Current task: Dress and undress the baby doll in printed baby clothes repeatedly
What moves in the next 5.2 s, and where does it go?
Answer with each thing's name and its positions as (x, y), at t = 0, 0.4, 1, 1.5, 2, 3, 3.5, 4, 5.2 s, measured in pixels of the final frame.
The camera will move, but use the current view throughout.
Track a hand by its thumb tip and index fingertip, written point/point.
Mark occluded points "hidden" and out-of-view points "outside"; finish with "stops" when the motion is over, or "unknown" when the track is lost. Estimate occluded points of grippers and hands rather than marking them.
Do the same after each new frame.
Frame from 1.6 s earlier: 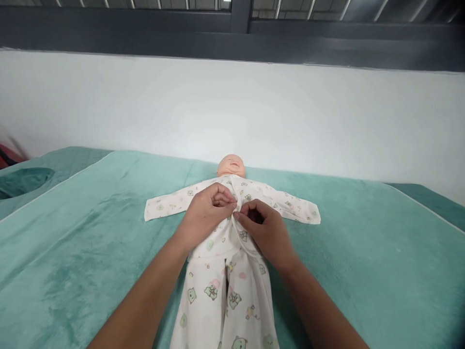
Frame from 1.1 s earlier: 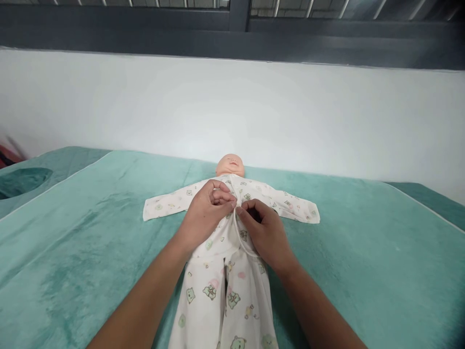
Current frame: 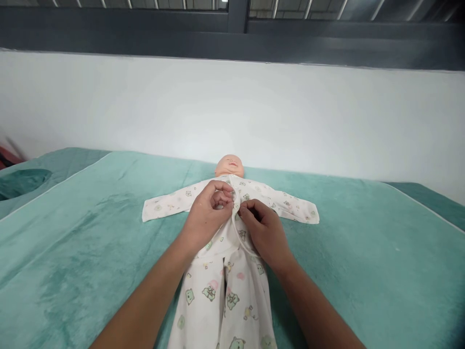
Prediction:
left hand: (232, 205)/(232, 193) (234, 205)/(237, 197) (234, 204)/(236, 195) (216, 206)/(224, 203) (216, 195)/(203, 208) (201, 190)/(199, 205) (199, 188)/(200, 188) (189, 202)/(186, 188) (159, 206)/(161, 196)
right hand: (243, 208)/(242, 216) (245, 204)/(243, 216) (242, 206)/(242, 217) (243, 223)/(255, 240) (234, 246)/(233, 252) (217, 268)/(217, 278) (183, 307)/(186, 295) (267, 211)/(263, 192) (312, 182)/(311, 180)

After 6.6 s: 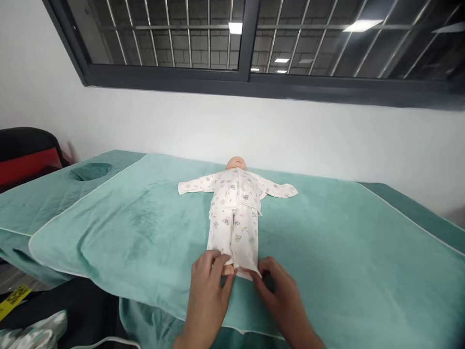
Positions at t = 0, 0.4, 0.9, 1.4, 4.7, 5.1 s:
white baby garment with teal print: hidden hidden hidden hidden (334, 213) (297, 223)
left hand: (231, 269)/(232, 259) (222, 268)/(232, 258) (214, 256)/(222, 249) (225, 269)/(224, 260) (222, 258)/(225, 243) (218, 254)/(223, 245)
right hand: (253, 271)/(259, 278) (269, 285)/(271, 293) (246, 269)/(239, 248) (254, 276)/(242, 266) (368, 187)/(397, 163) (297, 247)/(294, 219)

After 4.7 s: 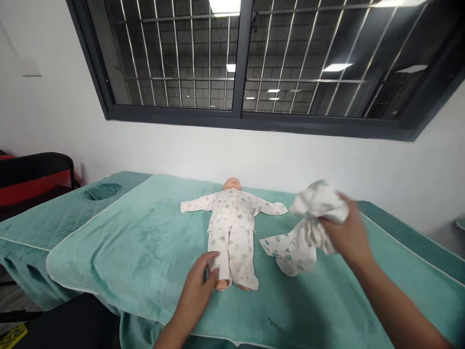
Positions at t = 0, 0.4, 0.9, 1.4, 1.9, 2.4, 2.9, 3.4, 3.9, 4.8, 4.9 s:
white baby garment with teal print: (309, 228) (285, 238) (284, 231) (291, 228) stops
left hand: (218, 267)/(220, 254) (215, 264)/(219, 257) (217, 217)/(223, 211) (229, 189)/(234, 187) (228, 189)/(236, 186) (231, 194)/(237, 193) (230, 194)/(238, 194) (230, 196)/(238, 195) (236, 200)/(239, 201) stops
right hand: (325, 206)/(344, 188) (284, 261)/(281, 235) (285, 241)/(279, 221) (234, 189)/(237, 193) (239, 187)/(241, 192) (235, 195)/(240, 200) (241, 197)/(243, 199) (240, 194)/(239, 197) (246, 194)/(249, 199) (241, 202)/(242, 205) (241, 203)/(242, 205)

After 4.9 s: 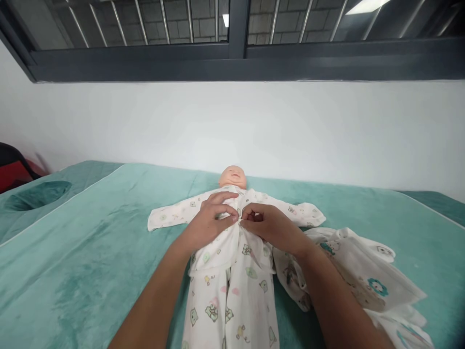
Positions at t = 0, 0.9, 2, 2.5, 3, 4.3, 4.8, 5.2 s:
baby doll: (232, 225) (232, 225) (232, 225) (231, 217) (246, 218) (231, 219) (235, 218) (228, 221)
white baby shirt with green and pink print: (234, 233) (255, 216) (267, 226) (191, 234) (196, 234) (274, 236) stops
left hand: (236, 216)/(240, 223) (234, 213)/(234, 208) (205, 200)/(210, 193) (187, 197)/(193, 193) (180, 203)/(187, 196) (185, 210)/(190, 198) (269, 213)/(264, 208) (265, 212)/(268, 204)
right hand: (247, 223)/(249, 227) (291, 242)/(294, 227) (273, 202)/(270, 196) (197, 209)/(202, 206) (214, 196)/(211, 193) (278, 206)/(270, 197) (287, 206)/(279, 202) (290, 207)/(283, 200)

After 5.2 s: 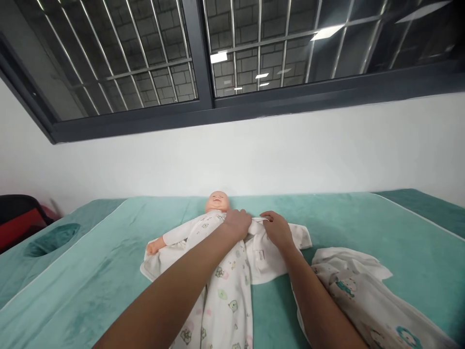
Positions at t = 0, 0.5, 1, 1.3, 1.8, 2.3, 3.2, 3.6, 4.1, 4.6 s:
baby doll: (218, 242) (207, 238) (214, 240) stops
white baby pants with green and pink print: (222, 296) (222, 296) (211, 288) (211, 295) (211, 314) (213, 332) outside outside outside outside
left hand: (245, 230)/(248, 222) (230, 217)/(236, 211) (208, 218)/(206, 214) (202, 226)/(199, 227) (193, 250)/(190, 253) (183, 290)/(182, 289) outside outside outside unknown
right hand: (267, 222)/(261, 217) (278, 217)/(275, 210) (237, 221)/(236, 215) (220, 234)/(227, 231) (223, 240)/(235, 245) (229, 272)/(237, 277) outside outside outside outside

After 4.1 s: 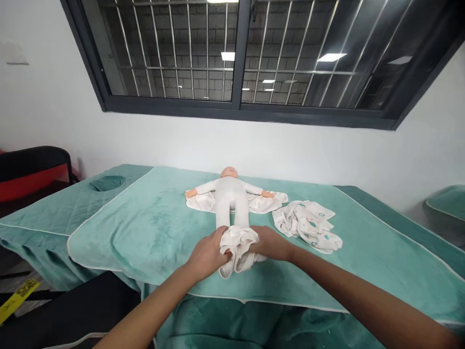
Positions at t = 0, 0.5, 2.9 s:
baby doll: (231, 198) (231, 198) (169, 186)
white baby pants with green and pink print: (238, 248) (234, 215) (199, 217)
left hand: (227, 252)/(228, 229) (228, 209)/(233, 198) (161, 175)/(159, 178)
right hand: (245, 250)/(245, 240) (245, 197)/(238, 201) (181, 163)/(182, 168)

